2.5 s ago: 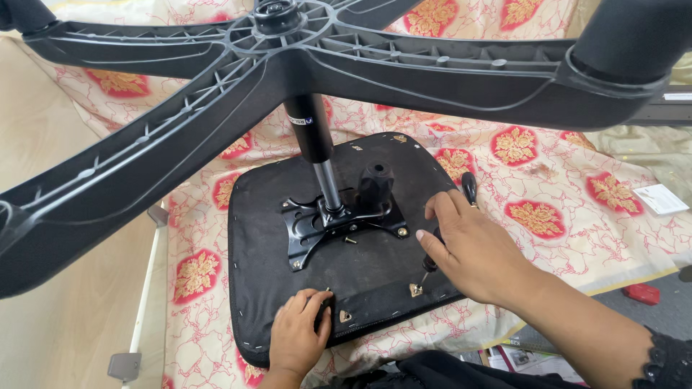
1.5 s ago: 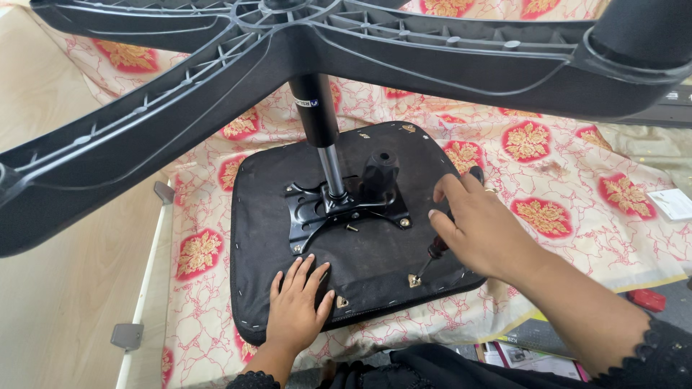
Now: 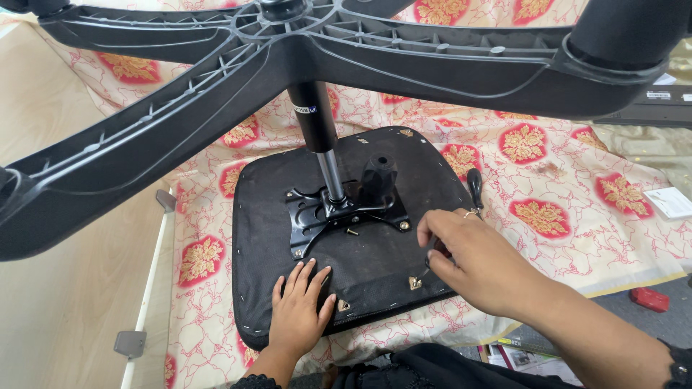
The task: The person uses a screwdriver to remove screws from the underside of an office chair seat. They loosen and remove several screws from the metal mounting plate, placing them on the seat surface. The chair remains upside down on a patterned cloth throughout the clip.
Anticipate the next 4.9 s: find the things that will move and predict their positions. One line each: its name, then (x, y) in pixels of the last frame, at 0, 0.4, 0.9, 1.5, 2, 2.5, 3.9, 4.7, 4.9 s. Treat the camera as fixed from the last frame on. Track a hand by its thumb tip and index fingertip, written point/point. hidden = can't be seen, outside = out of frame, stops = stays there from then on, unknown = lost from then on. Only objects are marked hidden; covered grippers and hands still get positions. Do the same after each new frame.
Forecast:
dark red-handled screwdriver: (435, 253) (431, 262) (433, 252) (419, 251) (428, 258) (423, 248) (428, 265) (423, 250) (426, 260)
right hand: (433, 259)/(430, 243) (436, 248)/(430, 238) (422, 245)/(423, 227) (419, 251)/(413, 233) (423, 219)/(423, 215) (416, 243)/(418, 222) (421, 236)/(419, 232) (425, 248)/(416, 237) (422, 245)/(427, 240)

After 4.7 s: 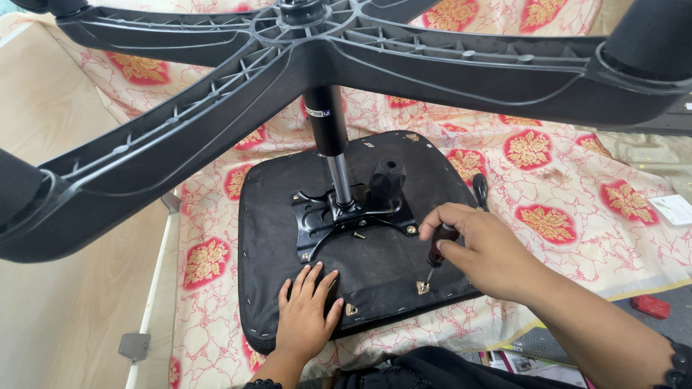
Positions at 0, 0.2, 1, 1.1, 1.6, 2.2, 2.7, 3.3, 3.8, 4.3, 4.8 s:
dark red-handled screwdriver: (438, 251) (441, 260) (440, 249) (443, 253) (441, 257) (442, 247) (446, 250) (442, 247) (443, 246) (452, 246) (454, 247)
left hand: (339, 302)/(333, 270) (339, 303)/(332, 273) (339, 303)/(332, 273) (339, 302)/(332, 272) (340, 302)/(333, 271) (339, 300)/(332, 271) (342, 298)/(334, 269) (341, 298)/(334, 268) (342, 297)/(334, 267) (421, 287)/(425, 274) (428, 289)/(427, 285)
right hand: (440, 249)/(431, 238) (437, 246)/(443, 241) (433, 239)/(430, 226) (447, 243)/(437, 240) (439, 245)/(440, 239) (440, 246)/(433, 229) (440, 231)/(440, 220) (452, 249)/(436, 228) (449, 245)/(446, 228) (462, 251)/(453, 231) (470, 254)/(457, 235)

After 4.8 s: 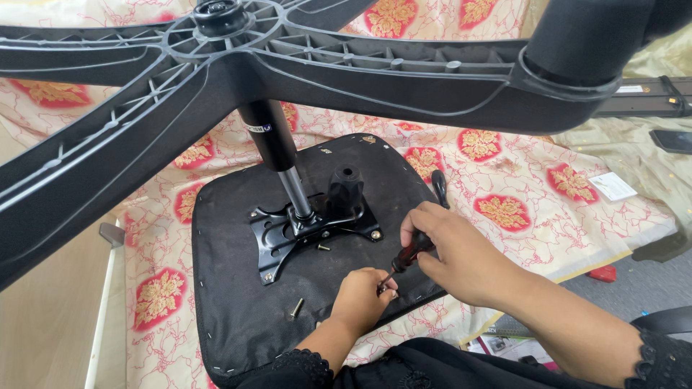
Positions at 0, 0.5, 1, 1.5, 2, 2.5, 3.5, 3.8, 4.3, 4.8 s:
dark red-handled screwdriver: (408, 255) (417, 235) (413, 244) (409, 247) (480, 219) (488, 225) (488, 229) stops
long metal screw: (382, 287) (353, 277) (324, 266) stops
left hand: (393, 295)/(392, 291) (333, 283)/(339, 280) (321, 295)/(322, 271) (328, 298)/(326, 269) stops
right hand: (424, 260)/(410, 242) (431, 238)/(422, 211) (419, 249)/(412, 224) (405, 251)/(413, 233) (485, 202)/(497, 197) (491, 211)/(505, 204) (490, 215)/(503, 206) (489, 215)/(502, 208) (484, 217)/(497, 209) (485, 217)/(496, 210)

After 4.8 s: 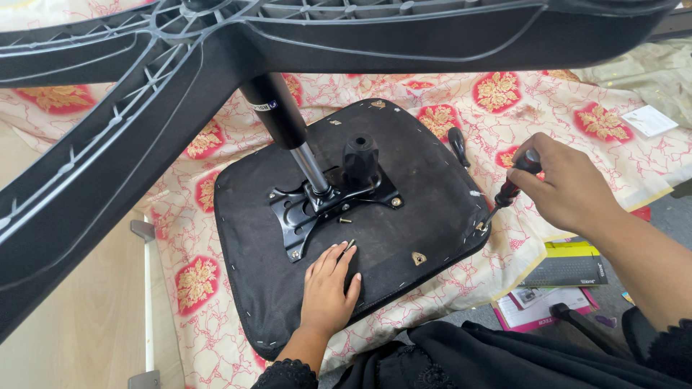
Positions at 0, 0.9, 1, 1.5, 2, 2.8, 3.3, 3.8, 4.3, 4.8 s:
dark red-handled screwdriver: (511, 188) (510, 190) (509, 191) (507, 194) (507, 188) (510, 197) (507, 196) (498, 210) (500, 201) (505, 201)
right hand: (513, 174)/(524, 165) (510, 176)/(521, 165) (510, 177)/(523, 167) (509, 188)/(512, 173) (503, 174)/(512, 159) (505, 173)/(510, 165) (512, 189)/(505, 184) (485, 177)/(483, 172) (488, 189)/(495, 173) (504, 174)/(497, 158)

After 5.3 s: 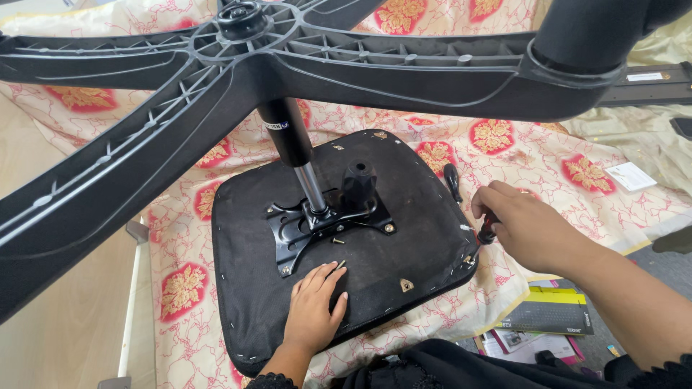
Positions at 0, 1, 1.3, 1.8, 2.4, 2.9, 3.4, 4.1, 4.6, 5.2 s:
right hand: (493, 229)/(479, 213) (473, 218)/(470, 198) (473, 234)/(475, 219) (475, 207)/(484, 202) (480, 216)/(482, 197) (478, 205)/(483, 197) (480, 217)/(491, 201) (480, 216)/(487, 200) (486, 219)/(480, 199) (481, 209)/(482, 202)

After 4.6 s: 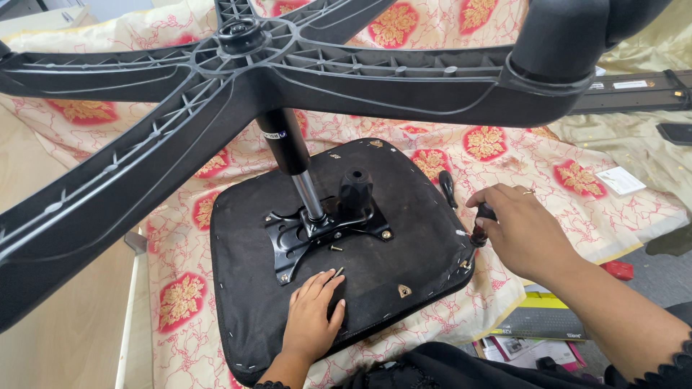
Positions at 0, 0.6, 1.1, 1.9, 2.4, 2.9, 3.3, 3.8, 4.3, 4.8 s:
right hand: (481, 224)/(475, 205) (476, 214)/(477, 207) (475, 214)/(481, 198) (473, 219)/(473, 209) (471, 206)/(485, 202) (463, 216)/(489, 216) (468, 220)/(472, 207) (468, 219)/(469, 200) (468, 215)/(476, 198) (479, 210)/(484, 200)

